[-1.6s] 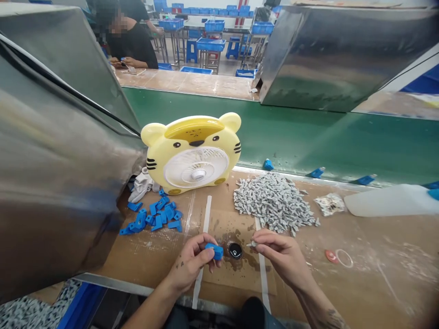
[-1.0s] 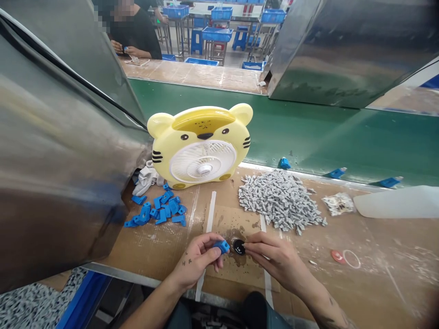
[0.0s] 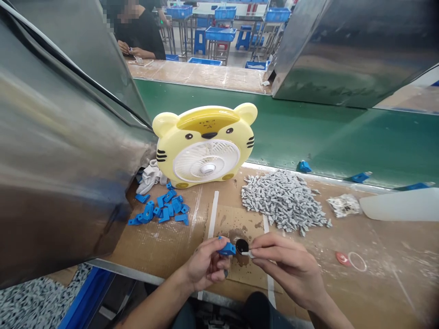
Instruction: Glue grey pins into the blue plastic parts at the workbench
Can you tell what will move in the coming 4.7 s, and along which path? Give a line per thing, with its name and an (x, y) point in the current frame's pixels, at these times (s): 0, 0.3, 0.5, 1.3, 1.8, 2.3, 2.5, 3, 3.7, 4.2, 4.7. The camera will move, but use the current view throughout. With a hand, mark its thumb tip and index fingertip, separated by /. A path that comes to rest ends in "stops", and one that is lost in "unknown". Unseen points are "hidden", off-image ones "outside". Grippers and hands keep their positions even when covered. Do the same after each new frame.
blue plastic part: (228, 249) (232, 255) (230, 259) (259, 159) (353, 169) stops
blue plastic part: hidden hidden hidden hidden (208, 242) (215, 303) (216, 265) (217, 247) (238, 244) (344, 188) (291, 148)
grey pin: hidden hidden hidden hidden hidden (262, 231) (255, 240) (246, 245) (239, 242) (258, 192) hidden
left hand: (228, 239)/(226, 246) (236, 237)/(232, 251) (240, 237)/(234, 254) (168, 236)/(183, 229) (211, 224)/(212, 235) (224, 259)/(229, 283) (218, 251)/(221, 261) (217, 229)/(215, 243) (240, 231)/(232, 243) (220, 206)/(220, 206) (183, 208)/(186, 201)
right hand: (256, 258)/(250, 257) (241, 265)/(233, 266) (240, 271)/(231, 272) (260, 155)/(258, 155) (248, 177)/(247, 179) (264, 227)/(260, 228) (259, 243)/(255, 241) (254, 248)/(251, 254) (243, 253)/(235, 252) (255, 190)/(253, 190) (253, 151)/(255, 150)

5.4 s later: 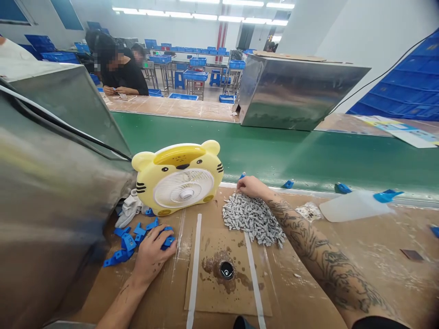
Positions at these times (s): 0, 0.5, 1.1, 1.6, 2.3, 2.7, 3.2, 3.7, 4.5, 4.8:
handful of blue plastic parts: (163, 238) (174, 253) (179, 260) (165, 257) (171, 273) (191, 275) (193, 275) (191, 275) (199, 272) (186, 247)
blue plastic part: hidden hidden hidden hidden (179, 270) (192, 267) (192, 266) (189, 267) (197, 261) (203, 233)
grey pin: hidden hidden (236, 232) (245, 263) (232, 268) (229, 269) (227, 267) (223, 272) (219, 268) (224, 233)
left hand: (171, 236)/(172, 234) (174, 240)/(175, 236) (186, 252)/(188, 246) (173, 262)/(172, 250) (184, 278)/(185, 268) (207, 281)/(211, 270) (207, 279)/(212, 269) (207, 281)/(211, 269) (215, 276)/(220, 266) (198, 247)/(197, 236)
right hand: (236, 190)/(238, 188) (234, 190)/(237, 189) (238, 233)/(234, 228) (249, 259)/(247, 259) (237, 270)/(235, 274) (235, 272)/(231, 278) (231, 268)/(228, 275) (231, 273)/(224, 278) (226, 269)/(217, 271) (226, 230)/(221, 232)

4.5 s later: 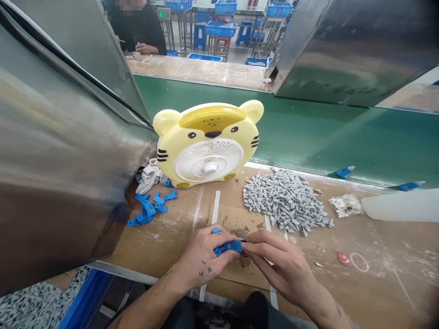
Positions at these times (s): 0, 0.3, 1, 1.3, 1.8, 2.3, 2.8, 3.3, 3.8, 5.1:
handful of blue plastic parts: (219, 247) (205, 221) (200, 227) (209, 229) (206, 228) (214, 238) (213, 247) (216, 263) (218, 269) (205, 225)
blue plastic part: (234, 246) (243, 215) (366, 177) stops
blue plastic part: hidden hidden hidden hidden (208, 228) (225, 238) (222, 245) (231, 247) (237, 257) (271, 157)
grey pin: (243, 248) (248, 214) hidden hidden hidden hidden hidden hidden hidden hidden
grey pin: hidden hidden hidden hidden (259, 214) (251, 244) (243, 246) (245, 249) (245, 256) hidden
left hand: (235, 253)/(241, 245) (218, 223)/(217, 212) (208, 219)/(208, 214) (218, 230)/(220, 217) (214, 231)/(210, 226) (225, 243)/(225, 233) (226, 251)/(229, 243) (227, 238)/(234, 242) (239, 244)/(244, 252) (218, 227)/(213, 218)
right hand: (250, 250)/(241, 250) (252, 211)/(245, 212) unknown

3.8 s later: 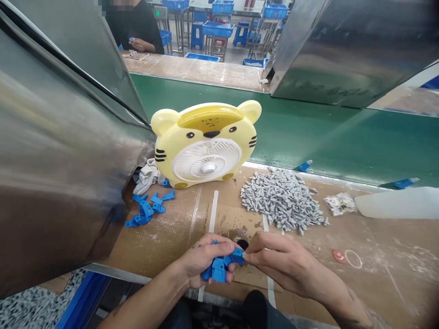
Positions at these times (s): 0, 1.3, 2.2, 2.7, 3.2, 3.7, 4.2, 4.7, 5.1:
handful of blue plastic parts: (217, 269) (203, 225) (202, 227) (209, 240) (209, 248) (212, 247) (218, 253) (222, 234) (201, 236)
blue plastic part: (237, 256) (360, 176) stops
blue plastic part: hidden hidden (189, 234) (219, 252) (218, 250) (220, 243) (233, 248) (234, 232) (259, 153)
grey pin: hidden hidden hidden (252, 246) (243, 246) (249, 245) (243, 249) (238, 232) hidden
left hand: (238, 243)/(243, 251) (216, 226)/(212, 217) (215, 232)/(208, 224) (219, 241)/(218, 236) (226, 254)/(229, 242) (227, 251)/(231, 242) (233, 254)/(237, 243) (232, 239)/(231, 226) (208, 220)/(212, 225)
right hand: (253, 261)/(244, 262) (250, 176)/(253, 177) (255, 185)/(249, 185) (259, 248)/(257, 249) (248, 246)/(250, 258) (259, 248)/(257, 253) (250, 251)/(249, 256) (243, 229)/(242, 236) (251, 152)/(253, 154)

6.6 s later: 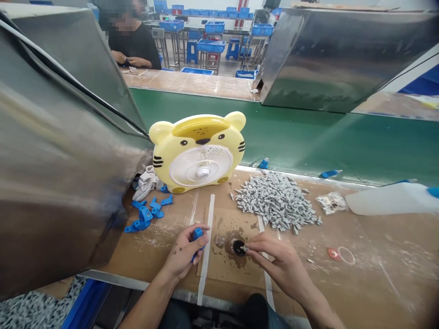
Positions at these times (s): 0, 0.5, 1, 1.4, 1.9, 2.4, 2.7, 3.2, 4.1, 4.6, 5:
handful of blue plastic parts: (198, 239) (206, 246) (210, 246) (210, 263) (217, 273) hidden hidden hidden hidden hidden hidden
blue plastic part: hidden (206, 240) (210, 241) (219, 245) (225, 247) (246, 166) (244, 162) (315, 177) stops
blue plastic part: hidden hidden hidden hidden hidden (200, 209) (190, 213) (199, 228) (206, 242) (214, 241) (220, 245)
grey pin: (244, 248) (239, 245) (240, 246) (235, 251) (236, 250) hidden hidden hidden hidden hidden hidden
grey pin: hidden hidden hidden hidden hidden hidden hidden (236, 207) (238, 252) (241, 244) (244, 249)
left hand: (209, 236)/(208, 229) (216, 250)/(218, 240) (218, 245)/(222, 242) (222, 236)/(225, 245) (229, 233)/(232, 249) (204, 211)/(203, 203) (202, 219)/(199, 213) (216, 232)/(217, 222) (220, 249)/(222, 237) (222, 249)/(225, 237) (231, 254)/(235, 241)
right hand: (249, 249)/(244, 250) (244, 249)/(240, 249) (247, 251)/(241, 251) (247, 256)/(239, 255) (243, 255)/(233, 254) (253, 166)/(251, 169) (246, 165)/(243, 164) (235, 208)/(233, 207) (246, 255)/(239, 257) (250, 247)/(244, 247) (252, 253)/(247, 250)

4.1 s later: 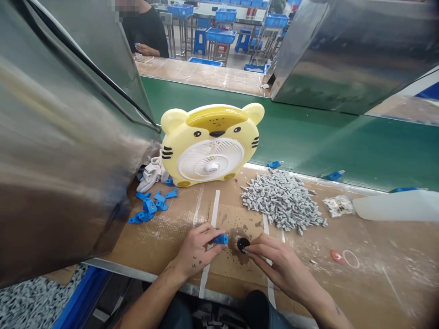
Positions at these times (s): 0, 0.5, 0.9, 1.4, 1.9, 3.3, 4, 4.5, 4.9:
blue plastic part: (220, 239) (228, 238) (237, 244) (244, 243) (257, 174) (270, 162) stops
cluster of blue plastic parts: (150, 207) (150, 207) (150, 207) (150, 207) (157, 204) (180, 211) (173, 212) stops
blue plastic part: hidden hidden hidden hidden hidden hidden (160, 231) (205, 242) (215, 249)
grey pin: (244, 249) (248, 241) (253, 248) (249, 245) hidden hidden hidden hidden hidden
left hand: (226, 245)/(228, 233) (227, 245)/(231, 233) (238, 251)/(242, 239) (242, 249)/(247, 240) (178, 207)/(173, 191) (185, 217)/(181, 203) (162, 234)/(163, 225) (209, 249)/(209, 237) (222, 259)/(225, 243)
right hand: (252, 253)/(245, 254) (258, 246)/(251, 245) (261, 251)/(256, 249) (252, 247)/(246, 247) (262, 172)/(260, 171) (254, 242)/(246, 243) (247, 251)/(238, 249) (248, 247)/(240, 248) (251, 248)/(244, 249)

